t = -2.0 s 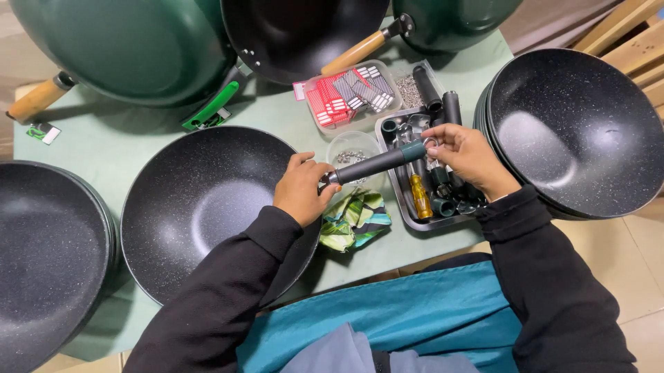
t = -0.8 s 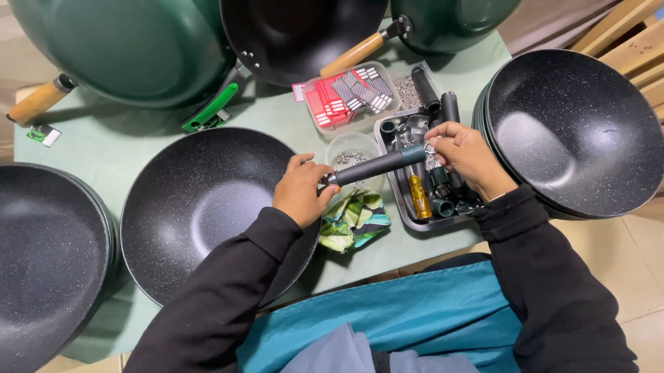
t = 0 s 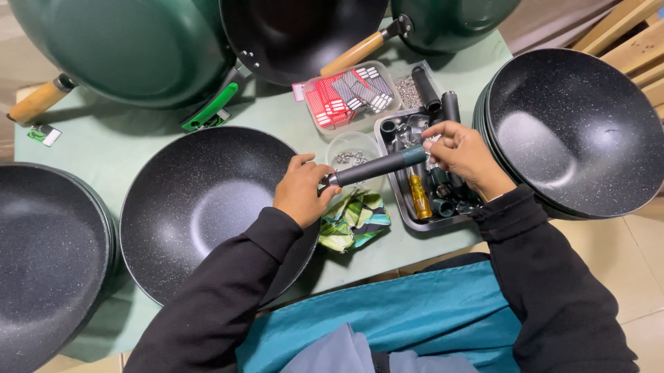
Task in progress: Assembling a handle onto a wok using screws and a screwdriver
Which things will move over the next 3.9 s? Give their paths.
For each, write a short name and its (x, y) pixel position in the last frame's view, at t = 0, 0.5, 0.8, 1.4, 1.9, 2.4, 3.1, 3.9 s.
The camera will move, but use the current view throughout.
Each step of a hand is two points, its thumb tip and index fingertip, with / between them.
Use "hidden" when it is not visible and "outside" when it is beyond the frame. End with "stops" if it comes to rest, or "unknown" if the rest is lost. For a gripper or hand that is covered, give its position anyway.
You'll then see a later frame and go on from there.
right hand: (425, 146)/(423, 137) (430, 141)/(426, 150) (427, 144)/(426, 135) (430, 139)/(425, 147) (429, 157)/(425, 140) stops

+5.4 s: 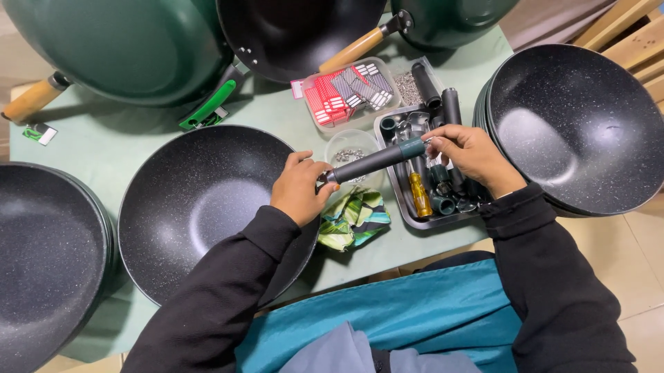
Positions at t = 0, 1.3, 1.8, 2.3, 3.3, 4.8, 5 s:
black speckled wok: (218, 216) (217, 215) (217, 214) (217, 215) (216, 216) (229, 204) (226, 208)
gray wok handle with green tip: (378, 161) (377, 161) (378, 162) (376, 157) (376, 160) (381, 144) (389, 152)
metal ring-head screw: (430, 143) (428, 143) (428, 144) (427, 136) (426, 141) (437, 125) (437, 125)
left hand: (336, 187)/(328, 172) (334, 188)/(328, 172) (336, 189)/(329, 174) (335, 186)/(327, 171) (334, 187)/(327, 172) (333, 163)/(332, 153) (337, 140)/(335, 133)
right hand: (434, 140)/(424, 137) (429, 132)/(430, 149) (427, 132)/(429, 153) (438, 120)/(426, 121) (422, 128)/(425, 151) (443, 75)/(436, 84) (437, 70)/(432, 79)

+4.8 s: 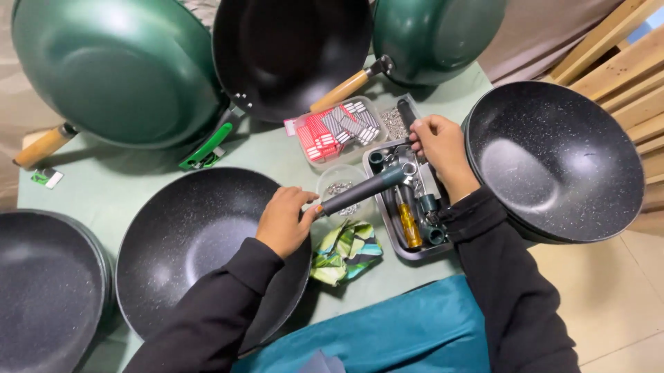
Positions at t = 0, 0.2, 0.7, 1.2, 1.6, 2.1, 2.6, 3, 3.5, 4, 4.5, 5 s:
small silver ball chain: hidden hidden hidden hidden hidden (382, 107) (383, 103) (383, 100) (378, 103) (361, 112) (350, 124) (356, 118)
left hand: (317, 209)/(316, 199) (320, 186)/(318, 178) (347, 148)/(341, 147) (380, 129)/(376, 128) (379, 131)/(376, 130) (379, 116)/(383, 110) (378, 107)/(380, 106) (376, 103)/(380, 103) (375, 107)/(375, 104) (348, 125)/(350, 122) (336, 145)/(345, 142) (334, 155)/(339, 148)
right hand: (417, 122)/(411, 130) (412, 117)/(408, 125) (395, 119)/(393, 118) (389, 121)/(394, 121) (385, 124)/(389, 128) (387, 107)/(386, 108) (388, 98)/(386, 96) (392, 96)/(390, 90) (384, 96)/(381, 93) (369, 104)/(369, 101) (350, 122)/(349, 118) (358, 116)/(356, 113)

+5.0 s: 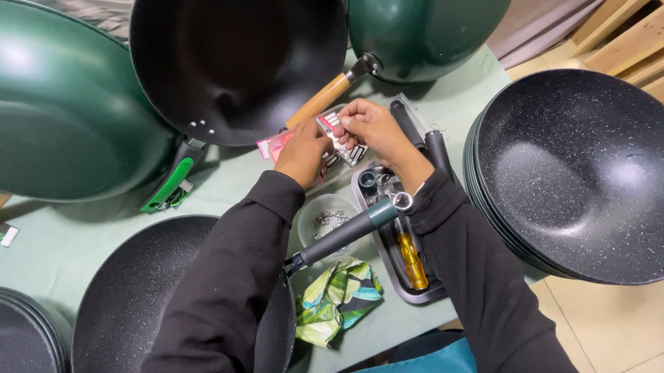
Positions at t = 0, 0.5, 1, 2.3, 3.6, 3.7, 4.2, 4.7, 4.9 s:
small silver ball chain: (338, 123) (340, 119) (336, 117) (216, 240) (222, 303) (223, 303) (240, 283) (241, 273) (238, 269)
black-and-white striped tag: hidden (329, 152) (320, 124) (210, 270) (236, 328) (238, 327) (245, 326) (240, 320) (236, 321)
left hand: (321, 162)/(326, 155) (327, 161)/(323, 154) (315, 139)/(314, 136) (199, 266)/(198, 256) (225, 311)/(234, 309) (229, 310)/(238, 308) (236, 313)/(246, 312) (228, 306)/(240, 305) (222, 305)/(237, 304)
right hand: (340, 121)/(338, 118) (341, 118)/(339, 114) (338, 118)/(335, 112) (217, 231)/(212, 227) (223, 295)/(227, 298) (222, 296)/(226, 299) (240, 262)/(239, 262) (246, 239)/(246, 240) (239, 245)/(241, 244)

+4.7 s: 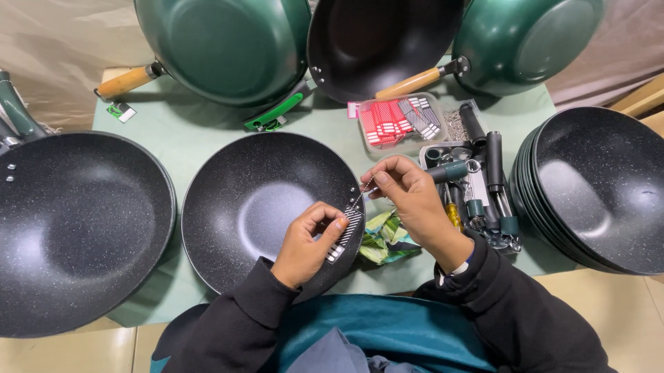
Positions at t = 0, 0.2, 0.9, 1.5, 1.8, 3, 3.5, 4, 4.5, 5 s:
small silver ball chain: (360, 196) (362, 191) (353, 198) (344, 211) (347, 189) (352, 194) (342, 204) (341, 195) (343, 195) (341, 213)
black-and-white striped tag: (345, 231) (344, 230) (338, 224) (337, 226) (339, 210) (349, 201) (339, 209) (334, 218) (336, 223) (345, 231)
left hand: (343, 217)/(345, 222) (341, 214)/(344, 220) (335, 210)/(337, 215) (336, 212)/(339, 215) (333, 215)/(338, 200) (340, 227)/(342, 193) (327, 209)/(326, 194) (321, 205)/(321, 194) (326, 208)/(334, 201) (335, 210)/(340, 212)
right hand: (376, 171)/(372, 173) (376, 171)/(373, 173) (363, 187)/(359, 180) (344, 208)/(343, 208) (359, 189)/(354, 182) (353, 192)/(353, 195) (346, 204)/(346, 202) (354, 195)/(349, 190) (356, 196)/(348, 183) (347, 213)/(334, 200)

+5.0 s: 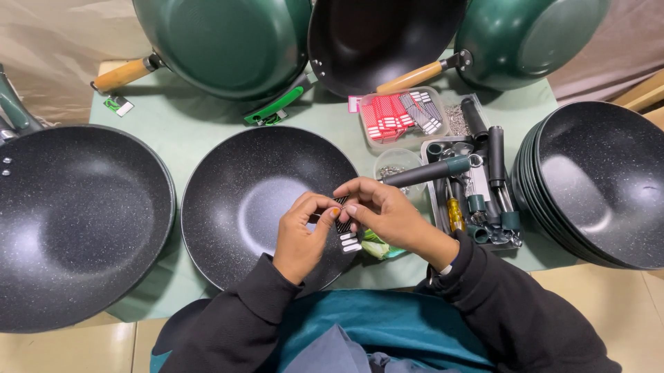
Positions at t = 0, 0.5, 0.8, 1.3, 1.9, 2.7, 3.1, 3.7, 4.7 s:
small silver ball chain: (341, 208) (342, 209) (338, 202) (337, 200) (340, 203) (351, 195) (345, 199) stops
black-and-white striped tag: (345, 227) (346, 226) (336, 222) (328, 214) (334, 220) (340, 224) stops
left hand: (335, 206)/(340, 208) (335, 205)/(340, 209) (327, 202)/(330, 207) (316, 196)/(322, 201) (325, 200)/(329, 205) (334, 212)/(332, 199) (335, 214)/(333, 200) (336, 215)/(334, 200) (339, 213)/(338, 197)
right hand: (347, 208)/(335, 195) (348, 209)/(336, 194) (349, 206)/(337, 200) (366, 203)/(349, 201) (350, 213)/(342, 199) (359, 187)/(356, 181) (352, 198)/(344, 197) (349, 198)/(343, 198) (351, 205)/(347, 203)

